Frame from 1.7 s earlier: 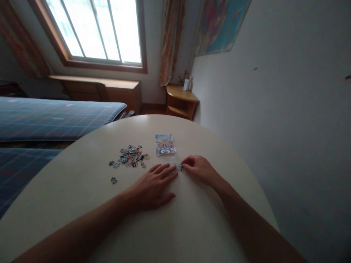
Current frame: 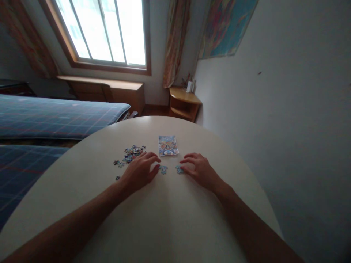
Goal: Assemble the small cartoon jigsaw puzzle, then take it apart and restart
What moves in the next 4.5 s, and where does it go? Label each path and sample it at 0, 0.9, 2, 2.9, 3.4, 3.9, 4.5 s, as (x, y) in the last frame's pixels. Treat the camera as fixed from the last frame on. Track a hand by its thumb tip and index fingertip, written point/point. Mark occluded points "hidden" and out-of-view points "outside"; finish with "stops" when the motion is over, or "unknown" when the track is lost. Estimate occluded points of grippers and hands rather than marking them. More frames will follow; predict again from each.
left hand: (159, 164)/(161, 163) (133, 153)/(133, 151) (123, 161)/(125, 158) (121, 159)/(123, 157) (123, 161)/(124, 161) (124, 161)/(127, 160) (134, 161)/(134, 161)

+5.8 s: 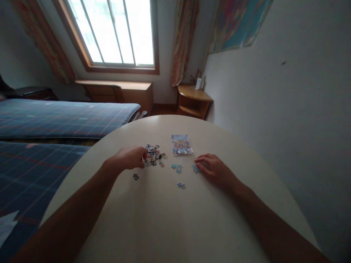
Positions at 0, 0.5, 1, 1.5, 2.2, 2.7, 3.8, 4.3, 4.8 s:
blue patterned puzzle piece: (144, 159) (156, 169) (171, 182) stops
sky blue puzzle piece: hidden hidden hidden hidden hidden (145, 152) (166, 156) (181, 170) (188, 167)
left hand: (141, 165)/(144, 162) (140, 155)/(140, 158) (170, 181)/(167, 183) (148, 159)/(147, 157) (143, 153)/(144, 149) (144, 152)/(145, 152) (164, 155)/(165, 155) (180, 170)/(179, 171) (179, 179)/(183, 172)
right hand: (197, 165)/(195, 164) (198, 164)/(195, 164) (197, 167)/(195, 164) (197, 167)/(194, 164) (197, 167)/(194, 164) (197, 167)/(194, 164) (193, 169)/(190, 165) (183, 174)/(180, 171) (190, 168)/(187, 164)

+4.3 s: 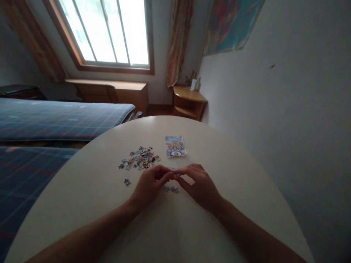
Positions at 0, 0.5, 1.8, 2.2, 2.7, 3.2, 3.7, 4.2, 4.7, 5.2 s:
sky blue puzzle piece: (174, 173) (182, 169) (179, 170) (178, 172) (177, 173) (178, 173) (178, 173) (184, 167) (187, 163) (185, 167)
left hand: (173, 173)/(172, 174) (172, 182)/(176, 175) (169, 184)/(175, 177) (168, 184)/(174, 179) (168, 185)/(174, 179) (168, 185)/(174, 179) (169, 186)/(176, 179) (173, 191)/(179, 176) stops
right hand: (175, 178)/(173, 174) (183, 170)/(180, 166) (180, 172)/(178, 168) (178, 175)/(176, 170) (178, 175)/(175, 172) (178, 176)/(176, 171) (177, 176)/(177, 172) (187, 166)/(183, 165) stops

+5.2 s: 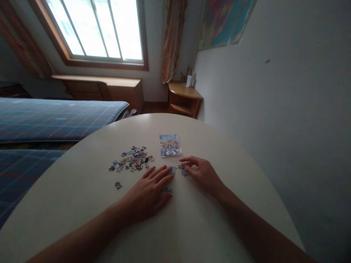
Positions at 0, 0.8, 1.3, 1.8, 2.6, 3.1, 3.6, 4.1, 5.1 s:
left hand: (169, 195)/(176, 177) (169, 196)/(177, 176) (169, 195)/(177, 175) (169, 195)/(177, 175) (169, 195)/(177, 176) (170, 194)/(179, 172) (171, 194)/(178, 174) (170, 193)/(178, 175) (177, 197)/(178, 174)
right hand: (184, 165)/(179, 162) (180, 173)/(177, 171) (178, 174)/(177, 170) (179, 173)/(177, 171) (178, 174)/(177, 170) (178, 174)/(177, 172) (186, 176)/(184, 168) (182, 174)/(181, 168) (186, 179)/(178, 177)

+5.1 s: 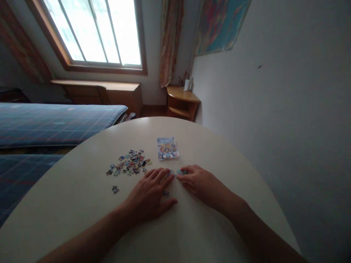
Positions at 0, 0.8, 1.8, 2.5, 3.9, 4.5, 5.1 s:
left hand: (174, 200)/(176, 177) (172, 194)/(177, 177) (119, 154)/(123, 152) (113, 164)/(114, 164) (125, 164)/(126, 164) (133, 163)/(137, 154) (138, 160)/(139, 159)

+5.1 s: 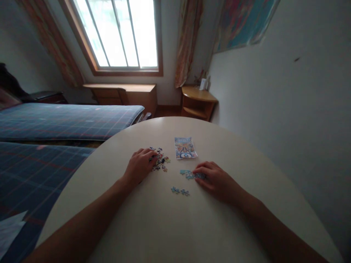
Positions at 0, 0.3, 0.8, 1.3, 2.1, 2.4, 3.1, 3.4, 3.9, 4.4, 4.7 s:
small bluish puzzle piece: hidden hidden hidden (156, 156) (181, 178) (192, 166) (193, 171) (193, 172) (193, 172) (194, 172) (195, 174)
left hand: (157, 157)/(158, 157) (155, 157)/(157, 155) (157, 158)/(157, 156) (157, 159)/(158, 157) (180, 178)/(179, 181) (184, 197)/(191, 178) (185, 205)/(192, 183) unknown
right hand: (198, 179)/(193, 175) (197, 179)/(193, 175) (197, 179)/(192, 175) (197, 180)/(192, 175) (183, 182)/(183, 177) (194, 169)/(191, 166) (196, 170)/(192, 169) (196, 172)/(192, 169) (196, 170)/(193, 169) (196, 172)/(192, 169) (198, 175)/(194, 173)

